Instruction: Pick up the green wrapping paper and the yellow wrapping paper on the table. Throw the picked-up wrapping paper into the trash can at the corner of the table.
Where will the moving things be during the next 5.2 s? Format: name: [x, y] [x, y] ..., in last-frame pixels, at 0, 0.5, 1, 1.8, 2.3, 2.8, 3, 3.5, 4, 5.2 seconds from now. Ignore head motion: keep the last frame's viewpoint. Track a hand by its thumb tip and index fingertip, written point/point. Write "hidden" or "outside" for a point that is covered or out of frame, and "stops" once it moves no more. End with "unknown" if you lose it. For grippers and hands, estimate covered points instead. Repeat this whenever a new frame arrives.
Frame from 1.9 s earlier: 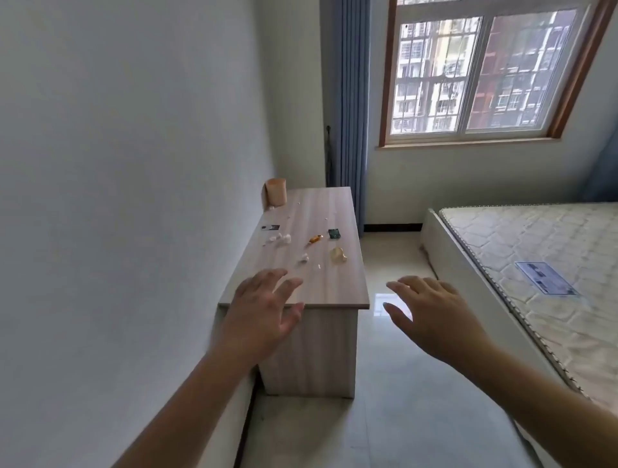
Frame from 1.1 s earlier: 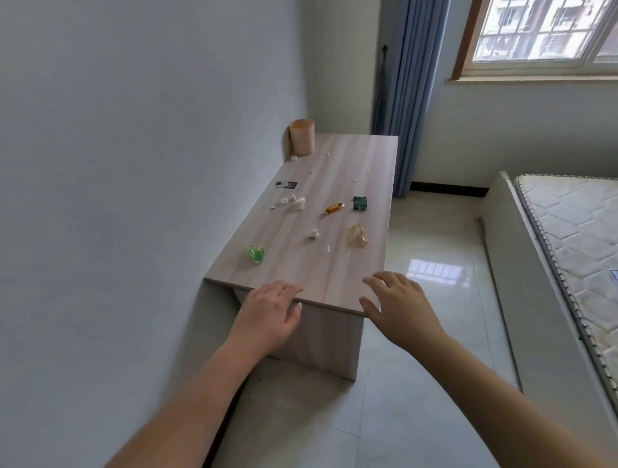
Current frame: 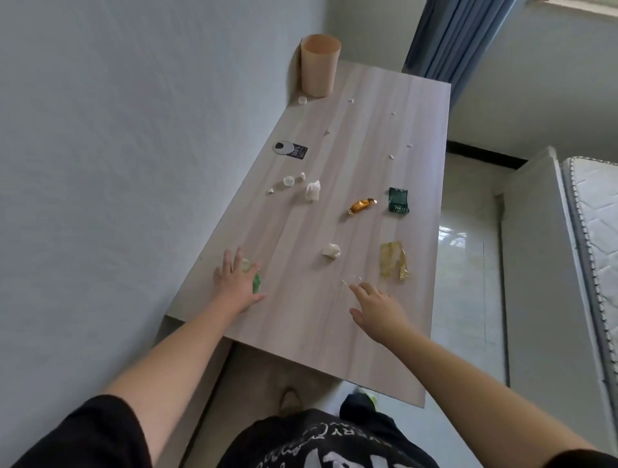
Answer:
light green wrapper: [254, 279] [258, 280] [285, 277] [308, 268] [352, 272] [349, 280] [345, 287] [380, 268] [512, 244] hidden
translucent yellow wrapper: [394, 261] [394, 261] [394, 261] [394, 261] [394, 261] [384, 255] [386, 258] [441, 243] [571, 249] hidden
clear plastic scrap: [350, 282] [350, 282] hidden hidden [386, 247] hidden hidden hidden hidden hidden
left hand: [266, 293]/[259, 260] [267, 289]/[264, 275] [292, 267]/[282, 282] [313, 261]/[305, 265] [357, 267]/[350, 270] [355, 275]/[348, 279] [352, 281]/[344, 284] [389, 262]/[381, 264] [519, 242]/[508, 243] [416, 204]/[404, 177]
right hand: [351, 308]/[352, 283] [351, 291]/[344, 270] [348, 288]/[352, 288] [335, 261]/[340, 259] [388, 248]/[385, 248] [383, 270]/[381, 272] [387, 270]/[386, 270] [447, 249]/[437, 238] [584, 242]/[582, 246] [471, 167]/[494, 169]

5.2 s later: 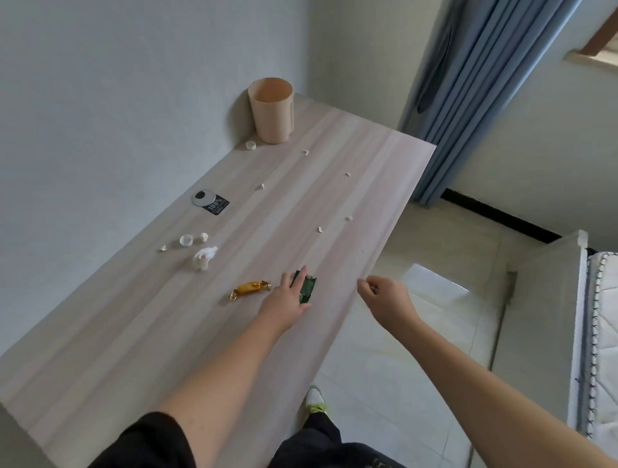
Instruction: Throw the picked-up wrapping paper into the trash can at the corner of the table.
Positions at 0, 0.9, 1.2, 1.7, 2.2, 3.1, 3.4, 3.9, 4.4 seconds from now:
light green wrapper: hidden hidden hidden hidden hidden [278, 77] [270, 87] [271, 83] hidden
translucent yellow wrapper: hidden hidden hidden hidden [362, 74] [282, 49] [266, 77] [276, 74] [287, 70]
dark green packet: [305, 288] [325, 260] [377, 204] [354, 154] [312, 97] hidden hidden hidden [284, 86]
left hand: [309, 302]/[304, 266] [330, 257]/[321, 264] [379, 205]/[388, 191] [366, 146]/[358, 151] [307, 91]/[310, 96] [281, 79]/[274, 68] [273, 87]/[263, 77] [274, 83]/[268, 78] [275, 83]/[269, 85]
right hand: [361, 282]/[381, 296] [391, 230]/[411, 237] [434, 191]/[440, 201] [395, 132]/[414, 141] [346, 76]/[357, 91] [284, 47]/[282, 56] [270, 79]/[264, 82] [283, 72]/[270, 67] [301, 69]/[290, 64]

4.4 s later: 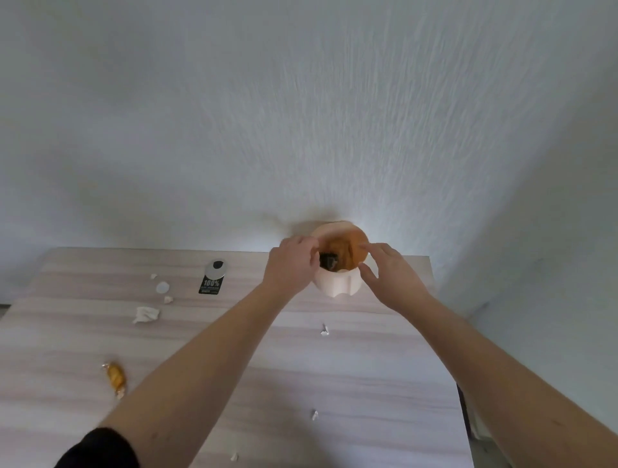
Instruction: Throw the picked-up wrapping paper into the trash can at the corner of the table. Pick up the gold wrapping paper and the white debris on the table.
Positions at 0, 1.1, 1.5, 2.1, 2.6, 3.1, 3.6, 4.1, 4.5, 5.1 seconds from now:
gold candy wrapper: [116, 377] [116, 377] [116, 377] [116, 377] [116, 377] [116, 377] [125, 360] [168, 327] [165, 295] [171, 294]
crumpled white tissue: [146, 315] [146, 315] [146, 315] [146, 315] [146, 315] [146, 315] [146, 315] [153, 317] [134, 309] [156, 278]
left hand: [314, 252]/[315, 245] outside outside outside outside outside/[23, 374] [77, 354]/[96, 331] [136, 331]/[151, 316] [126, 313]/[129, 306] [154, 280]/[156, 273]
right hand: [361, 264]/[361, 246] outside outside outside [57, 419]/[70, 386] [88, 385]/[107, 356] [125, 363]/[134, 362] [161, 328]/[171, 319] [155, 292]/[163, 303] [164, 295]/[172, 295]

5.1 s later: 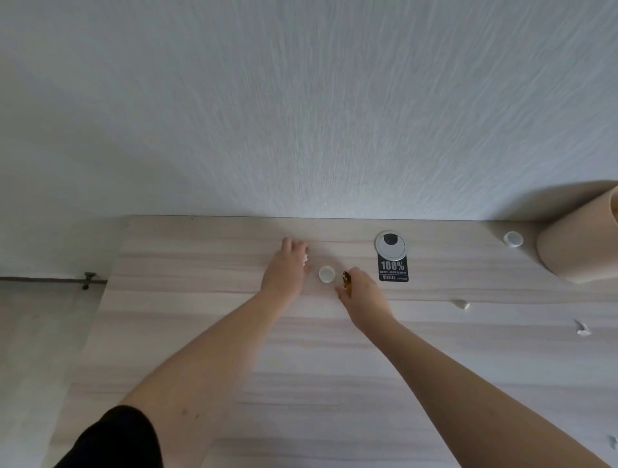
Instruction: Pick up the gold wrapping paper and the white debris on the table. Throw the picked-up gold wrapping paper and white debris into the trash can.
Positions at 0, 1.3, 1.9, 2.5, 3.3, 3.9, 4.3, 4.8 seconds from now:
gold candy wrapper: [348, 283] [442, 355] outside outside outside [614, 442] [604, 388] [581, 327]
crumpled white tissue: [305, 259] hidden hidden hidden [467, 444] [465, 399] [463, 330] [459, 303]
left hand: [307, 263]/[305, 251] [343, 358]/[334, 358] outside outside [471, 447]/[472, 435] [466, 399]/[471, 400] [466, 334]/[468, 312] [463, 304]/[459, 307]
right hand: [339, 285]/[348, 284] [424, 351]/[428, 375] outside outside outside outside [617, 392]/[609, 387] [590, 329]/[588, 322]

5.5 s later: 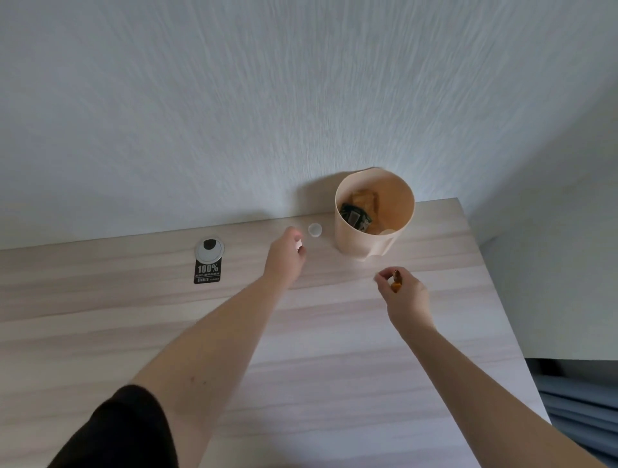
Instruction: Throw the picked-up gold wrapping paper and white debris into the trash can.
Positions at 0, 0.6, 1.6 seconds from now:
gold candy wrapper: [396, 283] [417, 222] [375, 226]
white bottle cap: [315, 230] [319, 242] [362, 198]
left hand: [300, 249]/[300, 240] [308, 243]/[311, 236] [361, 202]/[363, 190]
right hand: [379, 276]/[379, 282] [396, 212]/[397, 217] [404, 198]/[395, 187]

